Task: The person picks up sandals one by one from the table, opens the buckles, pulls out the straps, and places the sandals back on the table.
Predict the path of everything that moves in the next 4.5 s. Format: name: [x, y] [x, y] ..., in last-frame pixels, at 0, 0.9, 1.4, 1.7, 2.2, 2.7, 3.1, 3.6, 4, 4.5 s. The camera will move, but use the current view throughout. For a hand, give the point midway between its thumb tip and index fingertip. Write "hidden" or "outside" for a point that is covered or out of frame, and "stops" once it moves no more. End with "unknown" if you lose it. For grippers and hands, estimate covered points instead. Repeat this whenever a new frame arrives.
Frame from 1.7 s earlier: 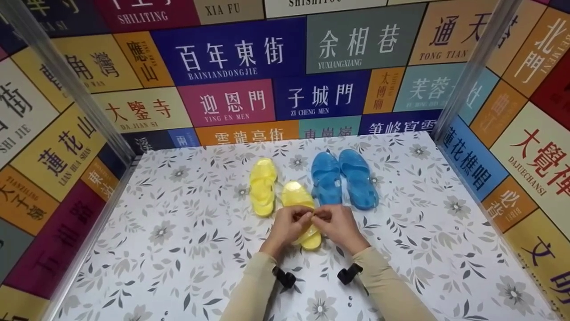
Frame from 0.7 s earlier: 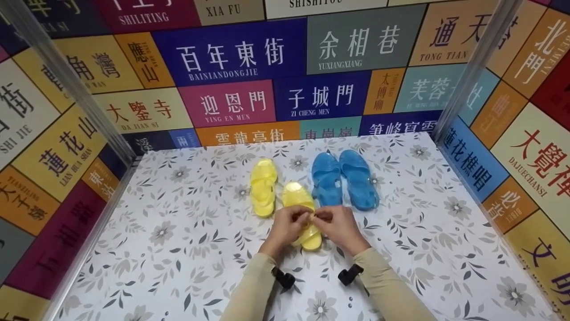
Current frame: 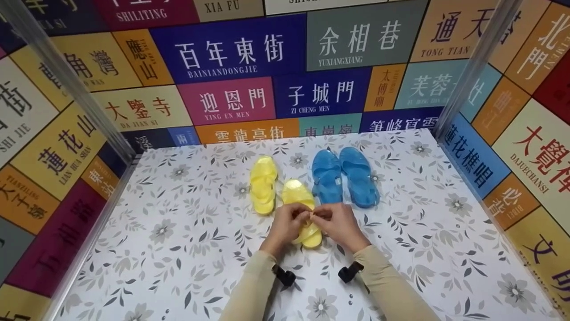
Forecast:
left hand: [315, 208] [318, 209] [314, 206] [314, 205] [308, 212] [303, 219] [304, 226] [308, 230] [306, 229] [303, 228]
right hand: [316, 211] [319, 210] [317, 210] [318, 213] [320, 218] [321, 230] [322, 235] stops

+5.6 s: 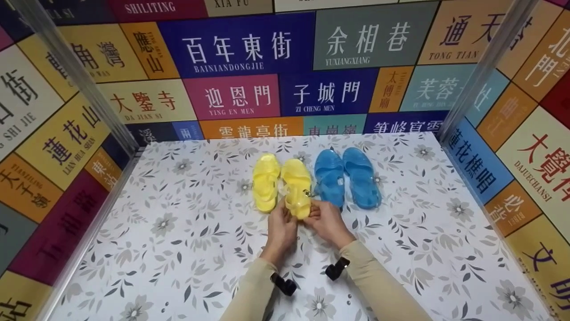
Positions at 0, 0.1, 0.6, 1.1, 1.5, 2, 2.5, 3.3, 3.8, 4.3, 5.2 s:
left hand: [297, 200] [297, 200] [296, 198] [294, 197] [295, 193] [294, 194] [295, 196] [314, 215] [325, 212] [330, 201] [331, 202]
right hand: [311, 206] [309, 207] [309, 203] [311, 200] [310, 196] [305, 196] [308, 197] [326, 213] [348, 212] [350, 203] [345, 203]

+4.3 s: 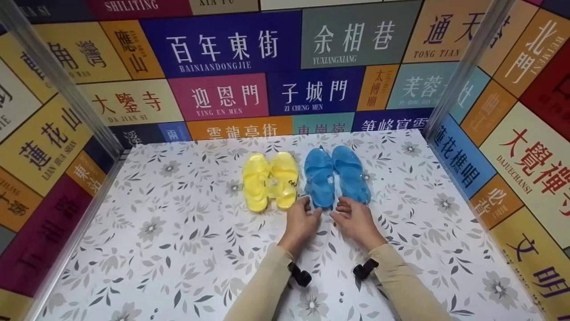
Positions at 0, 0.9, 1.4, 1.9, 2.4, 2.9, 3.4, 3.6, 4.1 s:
blue plastic sandal: [320, 178] [319, 181] [322, 188] [321, 196] [320, 202] stops
left hand: [320, 199] [321, 200] [322, 208] [322, 217] [322, 227] [315, 211] [311, 211] [310, 209] [313, 206]
right hand: [340, 201] [335, 201] [336, 211] [337, 221] [338, 229] [335, 195] [308, 202] [312, 203] [317, 205]

